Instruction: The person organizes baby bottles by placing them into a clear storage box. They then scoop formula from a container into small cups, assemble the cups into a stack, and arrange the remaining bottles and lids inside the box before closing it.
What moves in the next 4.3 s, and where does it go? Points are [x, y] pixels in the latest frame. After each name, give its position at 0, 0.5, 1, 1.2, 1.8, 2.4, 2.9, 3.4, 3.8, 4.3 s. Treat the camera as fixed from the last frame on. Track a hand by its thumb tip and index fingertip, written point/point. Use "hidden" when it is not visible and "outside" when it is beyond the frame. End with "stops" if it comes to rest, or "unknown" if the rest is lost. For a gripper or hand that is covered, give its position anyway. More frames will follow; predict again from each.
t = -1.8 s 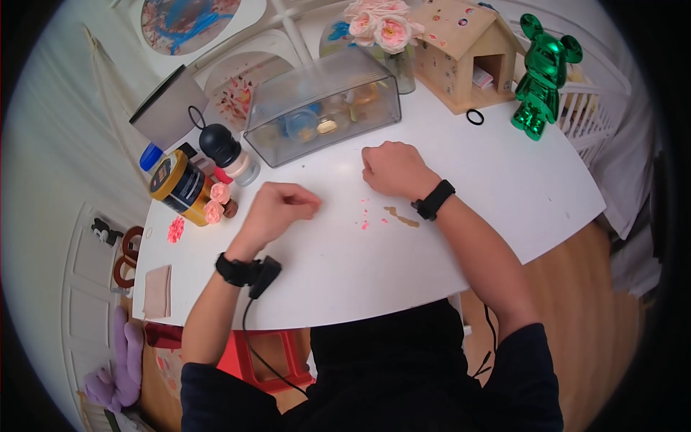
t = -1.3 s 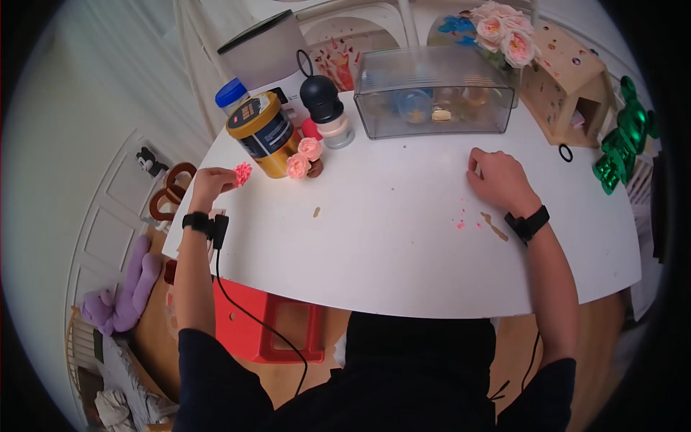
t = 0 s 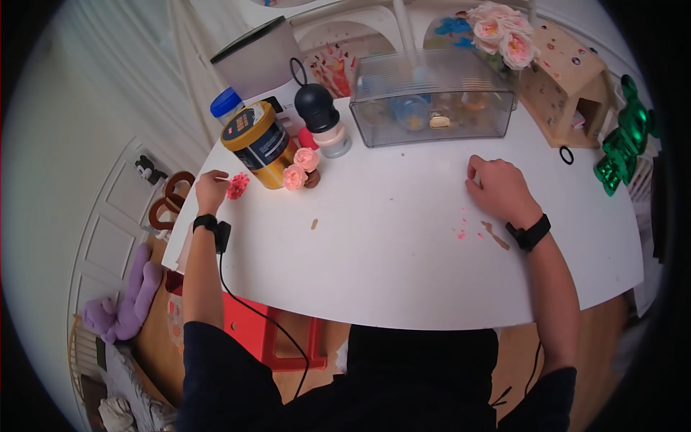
left hand: [224, 183]/[224, 177] [343, 222]/[343, 211] [459, 234]/[461, 207] [460, 224]/[461, 212] [460, 216]/[468, 213] [455, 230]/[460, 223] [466, 225]/[469, 221] [471, 231]/[471, 229] [459, 223]/[460, 218] [254, 201]/[252, 198]

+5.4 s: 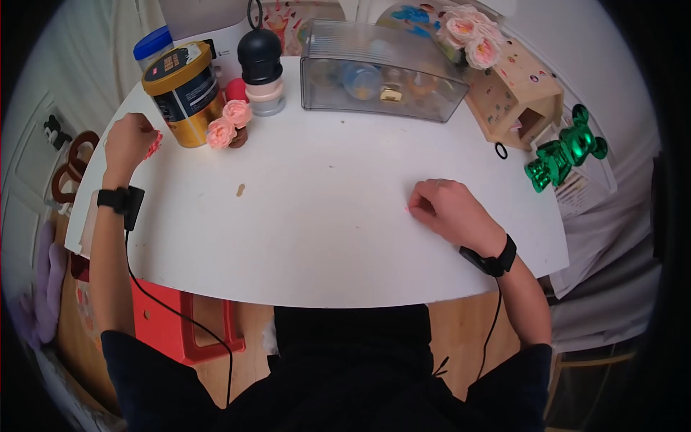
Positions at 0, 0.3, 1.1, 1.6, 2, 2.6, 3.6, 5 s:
clear storage drawer with gold handle: [382, 84] [382, 84] [382, 84] [382, 84] [382, 84] [381, 87] [387, 84] [393, 102]
left hand: [150, 132]/[146, 131] [221, 108]/[207, 111] [396, 205]/[393, 206] [287, 176]/[286, 165] [146, 158]/[142, 156] [115, 100]/[104, 111] [384, 64]/[361, 44] [397, 69]/[360, 53]
right hand: [416, 210]/[421, 207] [420, 205]/[425, 201] [430, 202]/[432, 202] [430, 198]/[432, 195] [410, 133]/[413, 118] [390, 113]/[389, 95] [397, 100]/[388, 92] [405, 125]/[395, 115]

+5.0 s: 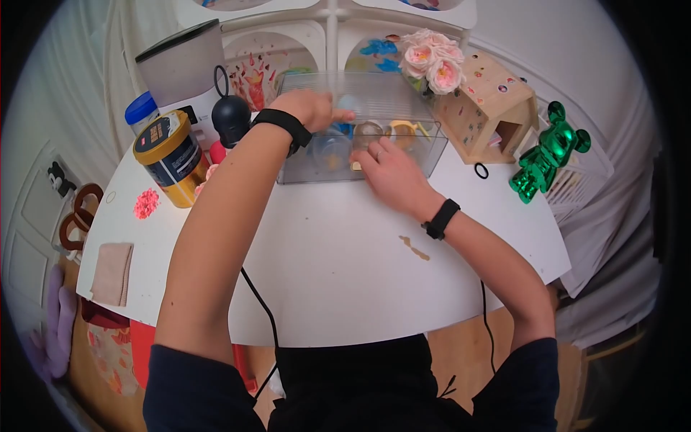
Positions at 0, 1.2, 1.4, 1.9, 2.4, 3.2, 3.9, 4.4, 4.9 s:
clear storage drawer with gold handle: [360, 147] [367, 189] [368, 182] stops
baby bottle with pale blue collar and clear cap: hidden [348, 138] [348, 138] [348, 138] [344, 137] [299, 78] [245, 184] [249, 178] [247, 177]
left hand: [356, 116]/[323, 103] [359, 117]/[328, 99] [342, 105]/[322, 95] [292, 181]/[276, 165] [297, 220]/[278, 173] [262, 192]/[233, 136] [252, 208]/[228, 173] [259, 203]/[228, 176] [260, 199]/[225, 177]
right hand: [370, 169]/[359, 161] [389, 231]/[377, 218] [397, 236]/[388, 219] [385, 145]/[388, 122] [351, 158]/[346, 119] [264, 75]/[288, 21] [280, 143]/[294, 137] [273, 171]/[283, 156] [290, 160]/[290, 155]

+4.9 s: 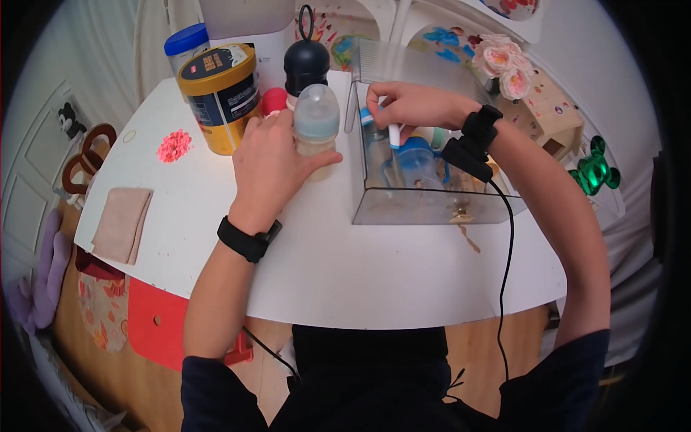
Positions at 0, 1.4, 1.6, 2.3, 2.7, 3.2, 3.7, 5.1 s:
baby bottle with blue collar and white-blue handles: [380, 151] [386, 108] [343, 134] [268, 151] [257, 145] [258, 146] [237, 152] [220, 140]
sippy cup with yellow lid and blue handles: [418, 164] [418, 164] [418, 164] [418, 164] [414, 166] [421, 137] [352, 113] [295, 168]
left hand: [332, 159]/[295, 127] [322, 161]/[293, 131] [289, 139]/[282, 104] [285, 164]/[272, 112] [279, 153]/[250, 107] [281, 156]/[252, 112] [250, 165]/[236, 112] [196, 161]/[173, 79]
right hand: [377, 124]/[373, 118] [408, 49]/[427, 45] [356, 74]/[393, 68] [402, 122]/[422, 115] [395, 165]/[415, 137] [406, 125]/[425, 91] [330, 106]/[389, 32] [407, 139]/[408, 108]

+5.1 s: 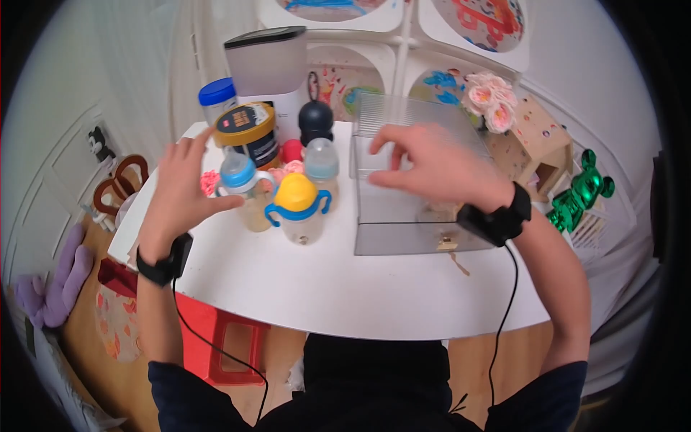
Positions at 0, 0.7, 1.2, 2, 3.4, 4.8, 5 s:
clear bottle with green and white lid: hidden [450, 172] [452, 170] [429, 173] [279, 119] [213, 236] [220, 231]
baby bottle with white lid and handles: [443, 207] [443, 207] [443, 207] [443, 207] [436, 127] [272, 244] [270, 238]
left hand: [231, 196]/[215, 134] [422, 181]/[423, 156] [417, 190]/[419, 158] [388, 180]/[382, 153] [232, 103]/[226, 64] [211, 226]/[192, 203] [208, 223]/[191, 197]
right hand: [378, 180]/[383, 157] [481, 209]/[484, 199] [484, 205]/[486, 201] [483, 211]/[488, 202] [463, 122]/[463, 131] [294, 268]/[309, 257] [289, 263]/[304, 251]

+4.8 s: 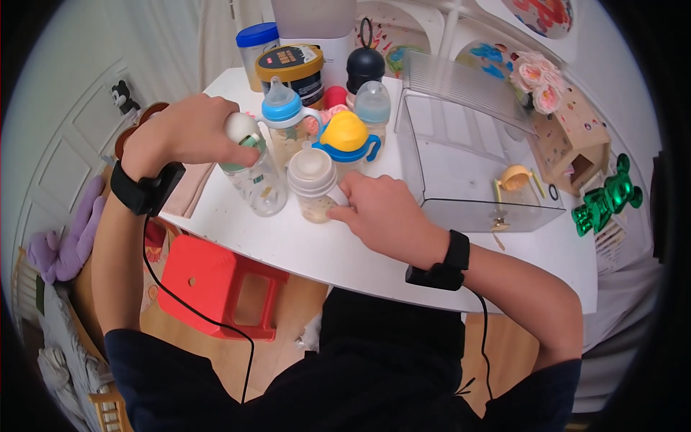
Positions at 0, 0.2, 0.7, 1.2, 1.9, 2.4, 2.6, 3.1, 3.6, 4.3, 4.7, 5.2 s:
clear storage drawer with gold handle: [479, 176] [479, 176] [479, 176] [488, 193] [478, 186] [475, 185] [475, 184] [475, 182] [475, 183] [470, 177] [468, 180] [466, 169]
clear bottle with green and white lid: [253, 167] [258, 163] [317, 134] stops
baby bottle with white lid and handles: [314, 186] [312, 179] [348, 197] stops
baby bottle with orange collar and green handles: [516, 184] [516, 184] [516, 184] [515, 186] [507, 186] [508, 184] [506, 178] [572, 141] [575, 203] [564, 205] [564, 205] hidden
left hand: [249, 159]/[228, 136] [246, 156]/[227, 130] [305, 94]/[315, 25] [469, 227]/[473, 196] [445, 202]/[445, 190] [441, 199]/[444, 192] [440, 199]/[443, 191] [439, 199]/[442, 190] [462, 211]/[464, 194] [482, 215]/[496, 205] [478, 212]/[494, 207] [481, 188]/[490, 184]
right hand: [336, 214]/[353, 204] [330, 208]/[347, 197] [487, 201]/[494, 201] [525, 195]/[527, 169] [517, 197]/[520, 172] [513, 197]/[519, 168] [508, 188]/[512, 156] [586, 139]/[588, 112] [577, 212]/[584, 212] [597, 177]/[604, 172] [508, 125]/[506, 104] [496, 116]/[490, 104]

